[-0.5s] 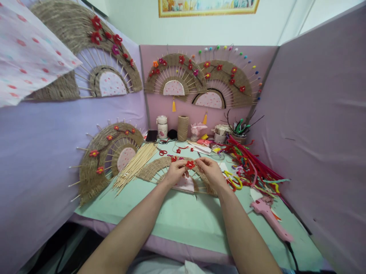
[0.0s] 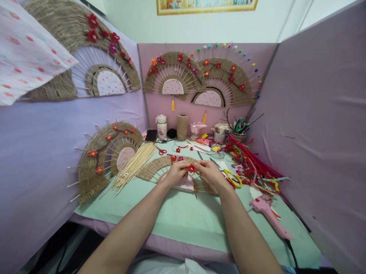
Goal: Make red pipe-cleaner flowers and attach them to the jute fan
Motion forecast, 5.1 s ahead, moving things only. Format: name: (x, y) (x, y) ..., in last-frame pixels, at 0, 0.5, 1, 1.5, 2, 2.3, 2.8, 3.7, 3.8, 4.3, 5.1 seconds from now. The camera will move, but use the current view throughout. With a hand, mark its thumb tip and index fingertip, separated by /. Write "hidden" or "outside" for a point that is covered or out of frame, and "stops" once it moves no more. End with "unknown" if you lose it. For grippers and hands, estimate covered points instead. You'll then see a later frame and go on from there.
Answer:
red pipe-cleaner flower: (192, 168) (191, 168) (193, 172) (192, 173) (193, 171) (191, 165) (193, 170) (193, 170) (194, 171) (193, 175) (186, 157)
left hand: (186, 172)/(189, 175) (187, 171)/(189, 175) (187, 172)/(191, 177) (186, 172)/(192, 176) (187, 170)/(191, 174) (188, 167)/(191, 168) (188, 171)/(193, 173) (190, 171)/(192, 175) (190, 172)/(192, 176) (189, 174)/(190, 178) (186, 159)/(187, 159)
right hand: (194, 164)/(195, 169) (195, 163)/(194, 168) (194, 167)/(196, 171) (194, 167)/(196, 172) (194, 165)/(195, 170) (195, 162)/(195, 168) (194, 164)/(196, 171) (194, 164)/(195, 169) (193, 165)/(195, 170) (192, 169)/(197, 175) (191, 160)/(189, 161)

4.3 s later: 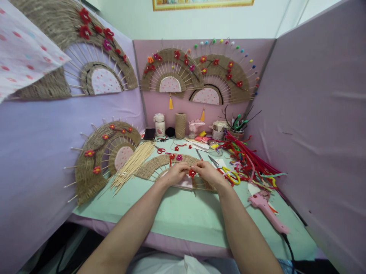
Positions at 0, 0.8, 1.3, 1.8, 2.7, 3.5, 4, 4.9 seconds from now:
red pipe-cleaner flower: (192, 173) (184, 156) (187, 160) (186, 159) (187, 160) (186, 159) (185, 158) (183, 157)
left hand: (187, 172)/(189, 176) (184, 157)/(185, 157) (186, 162)/(188, 164) (188, 162)/(188, 164) (184, 161)/(188, 163) (185, 161)/(187, 164) (184, 160)/(187, 162) (184, 158)/(185, 158)
right hand: (190, 167)/(195, 173) (189, 158)/(187, 159) (190, 159)/(190, 161) (190, 160)/(189, 159) (192, 157)/(190, 160) (190, 159)/(190, 160) (188, 160)/(188, 163) (187, 160)/(187, 160)

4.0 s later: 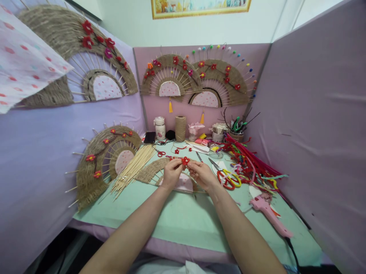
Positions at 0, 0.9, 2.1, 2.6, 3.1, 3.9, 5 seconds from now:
red pipe-cleaner flower: (185, 161) (183, 160) (185, 160) (187, 164) (180, 157) (168, 156) (180, 159)
left hand: (185, 164)/(187, 166) (184, 161)/(185, 162) (186, 163)/(186, 162) (186, 164)/(188, 163) (179, 158)/(181, 159) (171, 155)/(170, 155) (179, 161)/(181, 159)
right hand: (188, 163)/(188, 166) (187, 163)/(187, 163) (186, 164)/(184, 165) (187, 165)/(185, 167) (190, 163)/(189, 162) (186, 165)/(183, 168) (180, 161)/(181, 162)

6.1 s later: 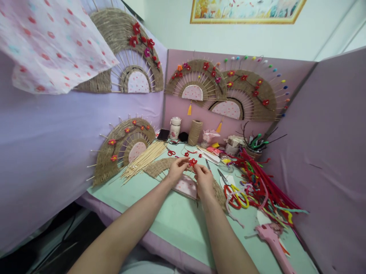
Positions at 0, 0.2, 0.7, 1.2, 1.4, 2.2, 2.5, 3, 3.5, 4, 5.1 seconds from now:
left hand: (190, 163)/(190, 159) (191, 163)/(190, 161) (192, 165)/(191, 164) (191, 165)/(191, 164) (191, 165)/(191, 164) (192, 166)/(191, 166) (192, 167)/(194, 164) (192, 164)/(191, 166) stops

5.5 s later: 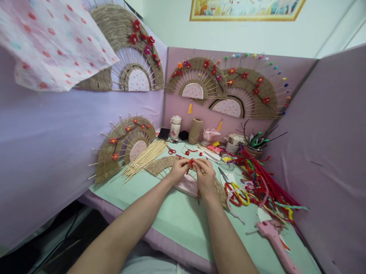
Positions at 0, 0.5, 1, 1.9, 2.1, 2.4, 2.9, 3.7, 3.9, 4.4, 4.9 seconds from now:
left hand: (194, 163)/(193, 168) (193, 163)/(190, 170) (192, 160)/(192, 162) (192, 162)/(193, 163) (190, 160)/(191, 160) (191, 162)/(192, 160) (190, 160)/(189, 159) (189, 159)/(192, 158) (191, 160)/(192, 160) stops
right hand: (195, 163)/(192, 160) (193, 164)/(192, 160) (199, 162)/(198, 158) (195, 163)/(194, 156) (200, 161)/(200, 157) (197, 162)/(195, 158) (193, 164)/(189, 160) (199, 161)/(197, 160) (198, 162)/(195, 161) stops

